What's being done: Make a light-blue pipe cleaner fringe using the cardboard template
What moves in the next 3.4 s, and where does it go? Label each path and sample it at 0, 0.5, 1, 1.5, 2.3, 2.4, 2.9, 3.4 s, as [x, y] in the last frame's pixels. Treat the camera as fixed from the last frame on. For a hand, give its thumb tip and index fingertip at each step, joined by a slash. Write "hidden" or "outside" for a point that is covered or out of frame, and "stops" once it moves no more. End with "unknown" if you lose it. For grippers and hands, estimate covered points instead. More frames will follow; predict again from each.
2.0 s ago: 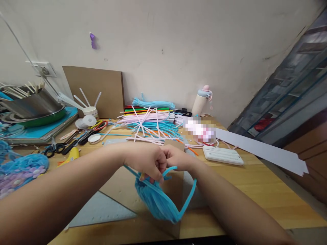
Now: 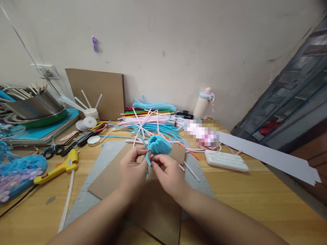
light-blue pipe cleaner fringe: [159, 146] [152, 147] [159, 145] [155, 148] [157, 144] [157, 140] [159, 135] [151, 147]
left hand: [150, 153]/[149, 154] [151, 159]/[154, 160] [153, 159]/[155, 160] [161, 166]/[158, 178] [165, 174]/[157, 182] [164, 172]/[156, 181] [163, 169]/[163, 180] [166, 175]/[162, 187]
right hand: [153, 161]/[149, 162] [156, 155]/[152, 154] [159, 153]/[155, 152] [159, 152]/[157, 156] [164, 148]/[163, 150] [164, 147]/[163, 150] [164, 147]/[156, 147] [162, 149]/[167, 153]

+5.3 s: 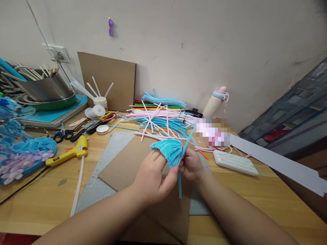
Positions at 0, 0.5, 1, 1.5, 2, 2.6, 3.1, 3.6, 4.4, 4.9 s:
light-blue pipe cleaner fringe: [170, 150] [167, 151] [173, 145] [168, 143] [166, 150] [166, 156] [168, 168] [162, 139] [172, 145] [161, 141]
left hand: [177, 169]/[181, 155] [166, 160]/[178, 151] [139, 146]/[155, 147] [160, 147]/[157, 135] [162, 155]/[170, 142] [163, 154]/[165, 148] [166, 156]/[165, 160] [159, 143]/[162, 142] [155, 138]/[161, 137] [158, 140]/[157, 141]
right hand: [177, 149]/[183, 157] [177, 155]/[183, 158] [182, 146]/[188, 154] [180, 140]/[183, 150] [174, 150]/[174, 161] [168, 155]/[162, 145] [173, 158]/[167, 158] [174, 144]/[168, 139] [177, 144]/[173, 139] [174, 143]/[167, 142]

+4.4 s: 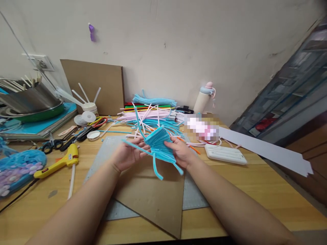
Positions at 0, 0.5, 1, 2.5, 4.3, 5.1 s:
light-blue pipe cleaner fringe: [160, 145] [150, 142] [147, 139] [134, 166] [125, 165] [124, 165]
right hand: [165, 143]/[161, 138] [162, 142]/[156, 143] [159, 154]/[156, 149] [157, 161]/[155, 164] unknown

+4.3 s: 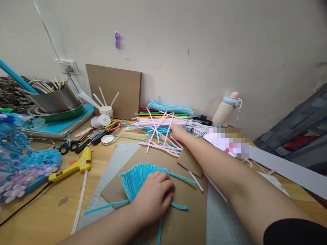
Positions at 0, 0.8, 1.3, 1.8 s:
light-blue pipe cleaner fringe: [140, 179] [139, 179] [139, 179] [130, 180]
bunch of light-blue pipe cleaners: hidden [194, 106] [188, 107] [205, 173]
left hand: [172, 194]/[176, 192] [172, 196]/[175, 192] [171, 197]/[175, 193] [165, 188]/[169, 185]

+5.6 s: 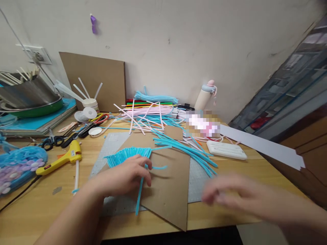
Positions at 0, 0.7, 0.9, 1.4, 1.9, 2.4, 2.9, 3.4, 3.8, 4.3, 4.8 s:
single light-blue pipe cleaner: hidden hidden [172, 138] [213, 177] [211, 174] [167, 155] [169, 158] [177, 165] [182, 168] [188, 172] [195, 183]
left hand: [140, 179]/[151, 186] [154, 191]/[160, 193] [163, 184]/[167, 186] [171, 160]/[173, 162] [170, 161]/[168, 160] [165, 157]/[163, 157] [166, 159]/[165, 160] [165, 163]/[168, 164] [163, 163]/[174, 158] [164, 162]/[170, 160] [165, 161]/[169, 162]

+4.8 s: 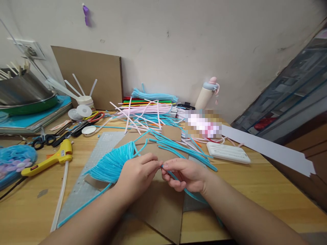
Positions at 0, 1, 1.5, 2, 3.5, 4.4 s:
single light-blue pipe cleaner: [190, 193] [205, 177] [194, 218] [169, 180] [187, 194] [202, 173]
left hand: [157, 166]/[162, 166] [155, 167]/[158, 171] [155, 166]/[158, 170] [154, 168]/[157, 171] [158, 171]/[161, 172] [152, 174]/[156, 178]
right hand: [165, 167]/[165, 173] [162, 172]/[164, 180] [160, 170]/[162, 175] [161, 169]/[162, 176] [162, 171]/[163, 174] [164, 180]/[163, 181]

